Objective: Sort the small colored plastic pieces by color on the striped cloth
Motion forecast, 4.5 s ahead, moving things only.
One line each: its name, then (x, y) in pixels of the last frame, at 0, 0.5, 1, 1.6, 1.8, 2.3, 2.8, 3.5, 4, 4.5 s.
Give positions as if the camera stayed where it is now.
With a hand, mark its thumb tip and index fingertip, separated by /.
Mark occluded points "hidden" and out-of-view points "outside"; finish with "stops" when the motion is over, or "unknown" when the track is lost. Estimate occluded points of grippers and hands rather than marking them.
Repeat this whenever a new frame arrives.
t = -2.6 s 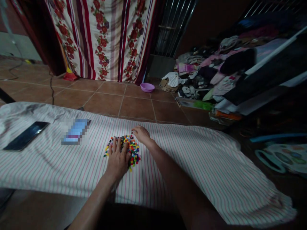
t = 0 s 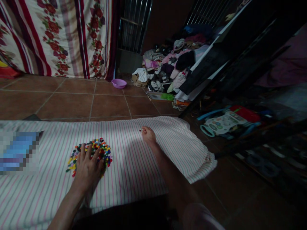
dark red plastic piece: (140, 130) (139, 131) (139, 131) (140, 130) (141, 130) (153, 127) (152, 128) stops
left hand: (99, 158)/(98, 150) (100, 156)/(100, 149) (96, 156)/(98, 148) (92, 157)/(94, 150) unknown

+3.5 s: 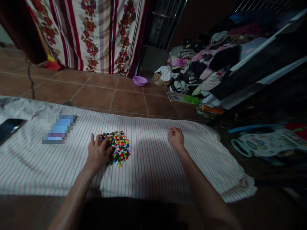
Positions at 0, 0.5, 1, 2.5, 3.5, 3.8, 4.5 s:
gray plastic piece: hidden hidden (127, 137) (161, 128) stops
left hand: (109, 146)/(107, 139) (103, 149)/(98, 139) (105, 148)/(101, 138) (107, 148)/(104, 139) (105, 148)/(101, 139) (102, 150)/(98, 139) (104, 151)/(100, 141)
right hand: (171, 132)/(169, 128) (129, 140)/(126, 140) (130, 141)/(127, 139) (162, 131)/(159, 128) (154, 131)/(153, 128) (134, 136)/(130, 135) (125, 134)/(123, 133)

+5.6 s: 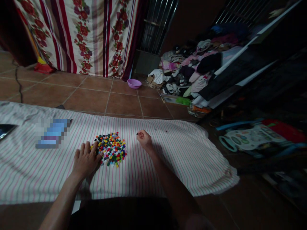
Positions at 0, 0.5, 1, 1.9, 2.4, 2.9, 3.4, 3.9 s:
black plastic piece: (137, 134) (148, 131) (145, 129) stops
right hand: (138, 136)/(137, 135) (149, 133)/(147, 131) (146, 131)/(144, 130) (147, 131)/(144, 129) (139, 134)/(138, 132) (121, 137)/(117, 137) (118, 138)/(114, 139) (118, 138)/(114, 139)

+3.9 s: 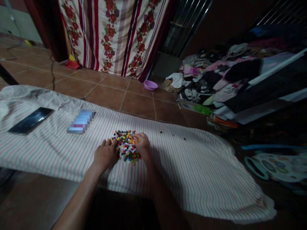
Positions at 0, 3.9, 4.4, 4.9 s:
right hand: (135, 137)/(132, 137) (154, 131)/(152, 130) (154, 132)/(153, 130) (174, 139)/(172, 134)

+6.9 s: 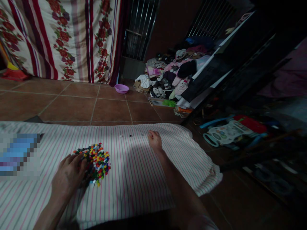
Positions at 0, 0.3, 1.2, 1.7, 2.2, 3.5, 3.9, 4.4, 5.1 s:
gray plastic piece: (143, 135) (142, 135) (146, 135) stops
right hand: (150, 136)/(148, 132) (143, 137)/(140, 136) (147, 137)/(144, 135) (152, 136)/(148, 134) (152, 137)/(149, 135) (136, 137)/(133, 136) (137, 137)/(134, 134) (120, 139)/(118, 137) (127, 138)/(123, 137)

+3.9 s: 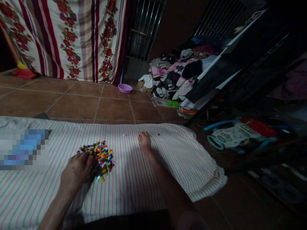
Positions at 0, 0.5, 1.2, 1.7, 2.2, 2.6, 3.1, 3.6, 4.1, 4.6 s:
left hand: (91, 156)/(90, 155) (91, 156)/(90, 155) (91, 156)/(90, 155) (91, 156)/(91, 155) (90, 156)/(89, 155) (86, 156)/(86, 153) (74, 165)/(77, 160) (76, 160)/(77, 159) (76, 159)/(78, 158) (77, 157)/(79, 158)
right hand: (140, 137)/(137, 133) (124, 137)/(121, 136) (131, 137)/(127, 136) (130, 138)/(126, 134) (129, 137)/(125, 135) (127, 139)/(123, 136) (115, 157)/(110, 155) (114, 157)/(109, 156) (113, 157)/(110, 157) (119, 153)/(117, 153)

